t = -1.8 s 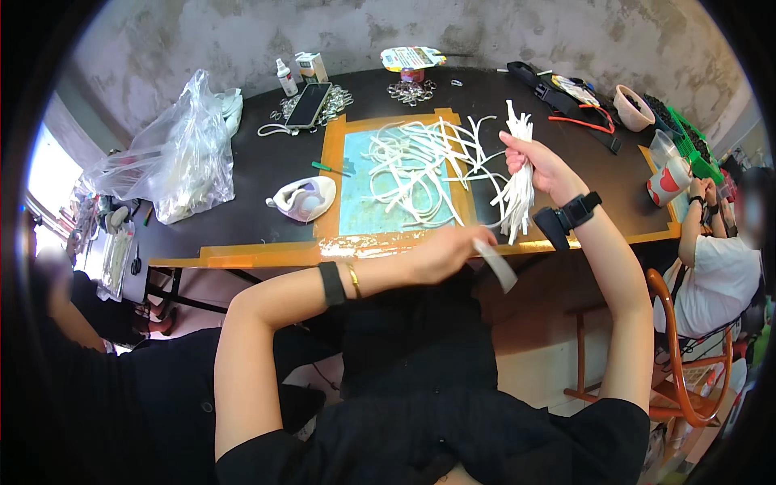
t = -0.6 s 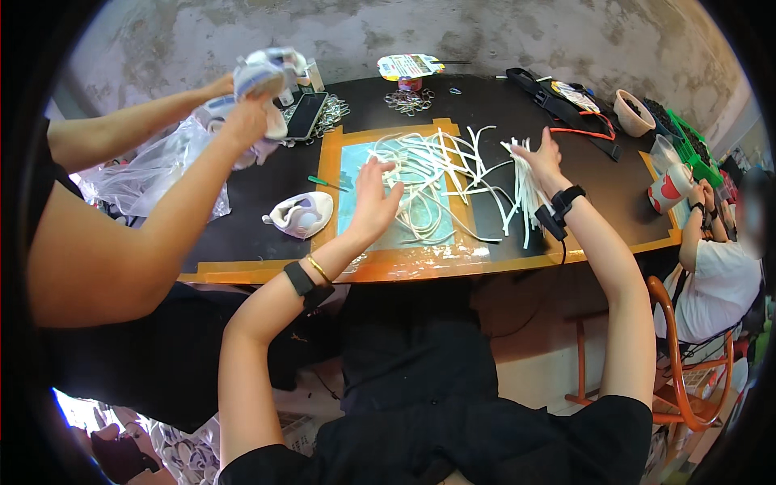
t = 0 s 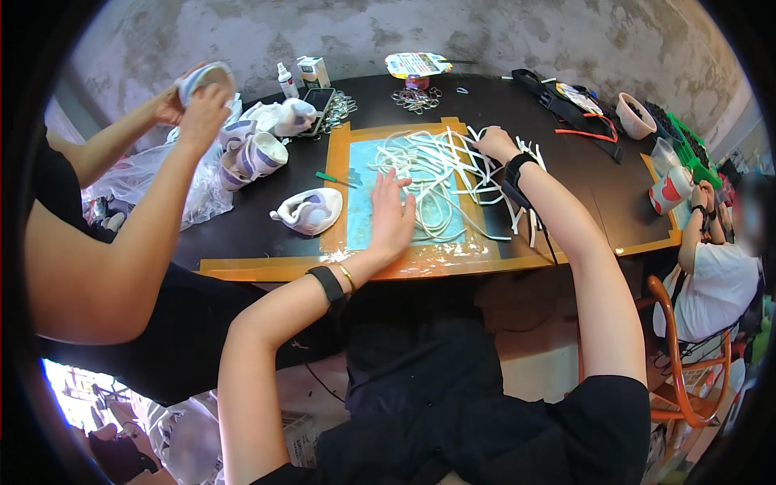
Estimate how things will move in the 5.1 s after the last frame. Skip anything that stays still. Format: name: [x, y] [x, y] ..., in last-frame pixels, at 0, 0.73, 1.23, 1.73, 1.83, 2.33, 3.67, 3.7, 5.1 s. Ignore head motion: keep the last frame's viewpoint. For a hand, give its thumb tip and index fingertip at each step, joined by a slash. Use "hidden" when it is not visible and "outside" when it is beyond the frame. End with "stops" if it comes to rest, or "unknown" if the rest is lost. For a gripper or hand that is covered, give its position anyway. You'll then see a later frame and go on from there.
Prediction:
tangle of loose white shoelaces: [430, 177] [429, 180] [433, 183] [432, 184] [429, 183] [427, 184] [413, 188] [413, 188] [424, 176]
left hand: [411, 197]/[407, 181] [411, 198]/[411, 187] [410, 197]/[412, 188] [408, 197]/[409, 188] [407, 196]/[408, 188] [407, 195]/[408, 187] [393, 189]/[390, 178] stops
right hand: [473, 143]/[483, 144] [463, 152]/[478, 151] [522, 125]/[523, 133] [457, 168]/[462, 137] [442, 173]/[450, 142] [445, 150]/[448, 145] [435, 212]/[423, 206] [434, 210]/[425, 206] [450, 172]/[438, 160]

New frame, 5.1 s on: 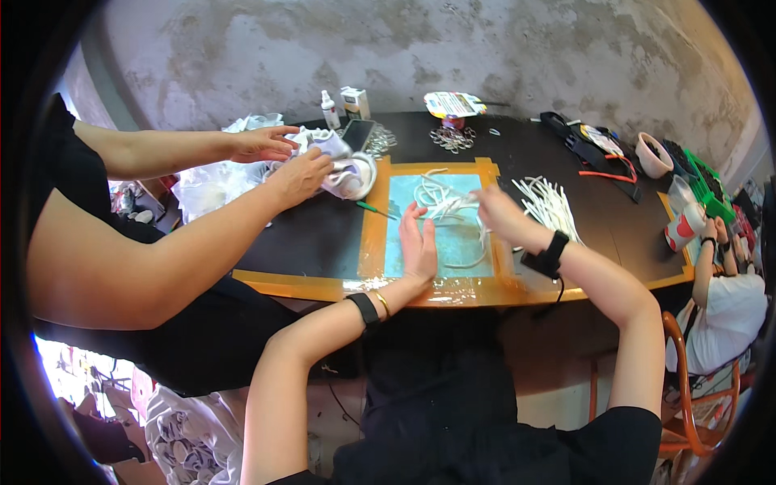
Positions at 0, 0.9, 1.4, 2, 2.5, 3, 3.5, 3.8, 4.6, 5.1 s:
white and purple shoe upper: hidden [357, 176] [393, 177] [461, 275] [471, 270] [458, 267] [446, 279] [453, 282] [451, 288] [433, 297]
tangle of loose white shoelaces: [461, 212] [512, 223] stops
left hand: [430, 221]/[423, 211] [346, 187]/[328, 168] [379, 215]/[375, 202] [446, 318]/[451, 295] [445, 284]/[458, 279] [454, 278]/[447, 282] [385, 242]/[424, 261] [390, 248]/[429, 263] [398, 269]/[443, 264] [357, 285]/[403, 290]
right hand: [482, 210]/[472, 198] [451, 256]/[419, 242] [530, 237]/[521, 216] [496, 266]/[482, 256] [485, 280]/[486, 262] [472, 301]/[476, 280] [467, 326]/[456, 316] [469, 325]/[461, 315] [467, 326]/[459, 314] [473, 331]/[479, 330]

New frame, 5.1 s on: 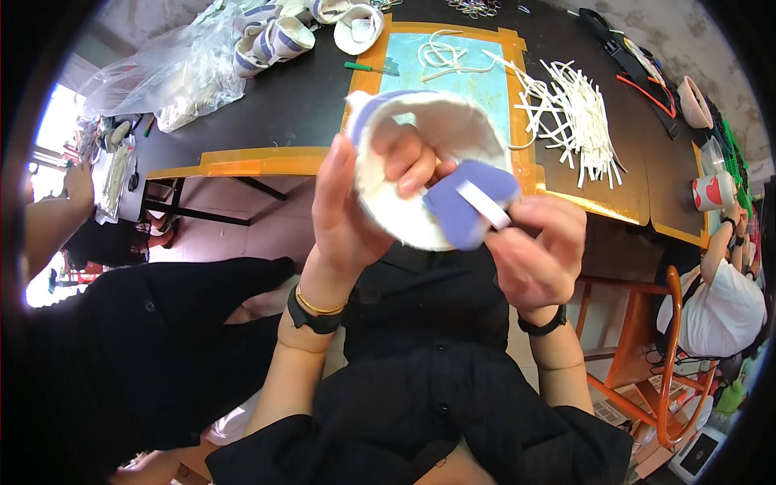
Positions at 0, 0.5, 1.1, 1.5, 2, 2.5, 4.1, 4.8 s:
white and purple shoe upper: [430, 170] [454, 184] [462, 181] [464, 181] [497, 155] [476, 183] [389, 172] [382, 129]
left hand: [313, 146]/[386, 156] [393, 121]/[469, 127] [409, 121]/[472, 130] [415, 123]/[474, 135] [441, 165]/[453, 127] [426, 134]/[461, 135] [384, 165]/[393, 166] [373, 135]/[372, 119]
right hand: [482, 230]/[495, 232] [476, 223]/[483, 208] [494, 213]/[504, 214] [479, 230]/[506, 196] [525, 159]/[512, 150] [517, 159]/[485, 150] [451, 216]/[441, 194] [441, 72]/[444, 68]

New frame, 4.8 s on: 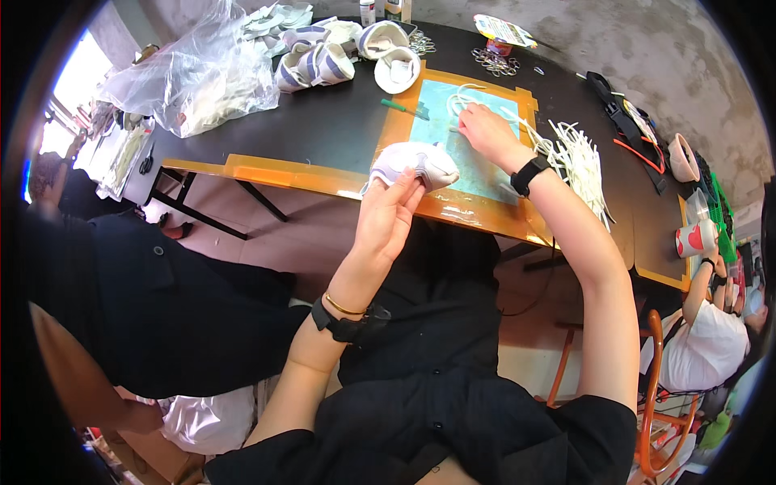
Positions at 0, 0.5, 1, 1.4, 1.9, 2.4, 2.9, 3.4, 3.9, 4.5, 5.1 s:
white and purple shoe upper: [415, 165] [435, 165] [440, 165] [440, 166] [436, 174] [437, 176] [436, 175] [436, 177] [440, 179] stops
single white shoelace: [458, 129] [568, 124] [460, 221] [461, 221] [449, 196] [445, 199] [447, 212] [451, 212] stops
green-handled awl: [399, 108] [399, 108] [399, 108] [399, 108] [399, 108] [396, 107] [513, 79] [458, 198] stops
left hand: [408, 169]/[406, 155] [434, 171]/[433, 151] [439, 169]/[445, 162] [447, 176]/[448, 169] [449, 186]/[445, 168] [444, 188]/[437, 168] [447, 185]/[444, 162] [447, 189]/[443, 169] [453, 195]/[446, 172] [451, 198]/[443, 179] [452, 198]/[450, 181]
right hand: [465, 122]/[467, 119] [563, 139]/[551, 133] [453, 191]/[448, 191] [453, 190]/[449, 195] [486, 162]/[484, 158] [400, 108]/[406, 109] [492, 89]/[495, 87] [470, 213]/[466, 193] [472, 214]/[465, 197] [475, 217]/[470, 204] [472, 212]/[471, 207]

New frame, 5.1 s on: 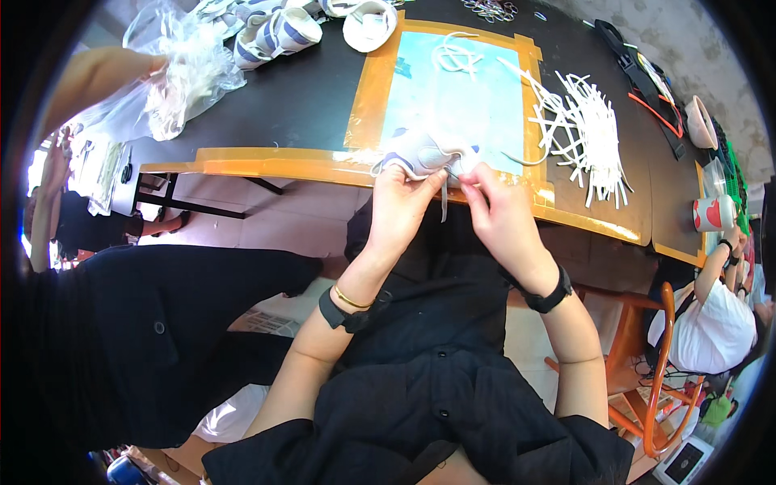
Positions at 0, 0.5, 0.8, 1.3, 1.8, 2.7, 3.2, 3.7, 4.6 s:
green-handled awl: [453, 177] [448, 176] [445, 176] hidden hidden [444, 164] [442, 162] [440, 161] hidden
left hand: [443, 171]/[440, 150] [439, 169]/[437, 144] [440, 169]/[440, 142] [437, 164]/[439, 139] [435, 163]/[437, 139] [434, 160]/[432, 139] [432, 158]/[434, 139] [429, 157]/[433, 139] [422, 155]/[429, 137]
right hand: [468, 187]/[466, 181] [451, 186]/[450, 178] [449, 178]/[451, 174] [445, 172]/[446, 167] [441, 176]/[441, 169] [454, 178]/[447, 173] [449, 176]/[442, 169] [441, 167]/[436, 162] [523, 220]/[516, 211]

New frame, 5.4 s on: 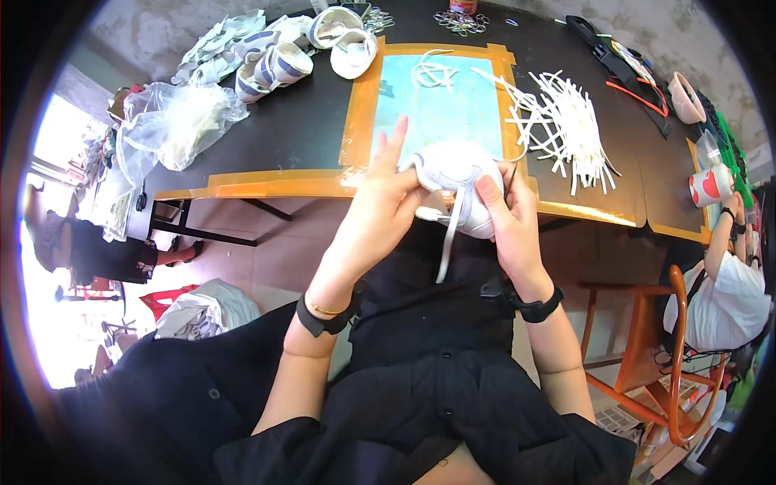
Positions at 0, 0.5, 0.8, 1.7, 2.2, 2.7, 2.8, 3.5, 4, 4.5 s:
white and purple shoe upper: [458, 184] [460, 183] [458, 181] [456, 147] [459, 154] [463, 171] [461, 171] [446, 166] [458, 171] [463, 175]
single white shoelace: [452, 228] [464, 225] [472, 215] [466, 194] [472, 201] [483, 175] [481, 173] [451, 162] [479, 183] [463, 204]
green-handled awl: [514, 173] [507, 187] [515, 185] [517, 146] [509, 134] [504, 152] [503, 155] [496, 175] [525, 182] hidden
left hand: [430, 193]/[438, 178] [447, 203]/[457, 183] [453, 206]/[454, 187] [451, 176]/[448, 169] [449, 175]/[462, 182] [451, 197]/[449, 215] [445, 187]/[445, 208] [437, 193]/[436, 178] [461, 199]/[460, 188] [462, 191]/[456, 194]
right hand: [480, 178]/[473, 174] [477, 177]/[470, 182] [481, 170]/[472, 182] [478, 134]/[476, 146] [474, 133]/[479, 150] [478, 135]/[464, 141] [477, 135]/[462, 140] [465, 170]/[459, 158] [500, 169]/[498, 161] [480, 182]/[473, 177]

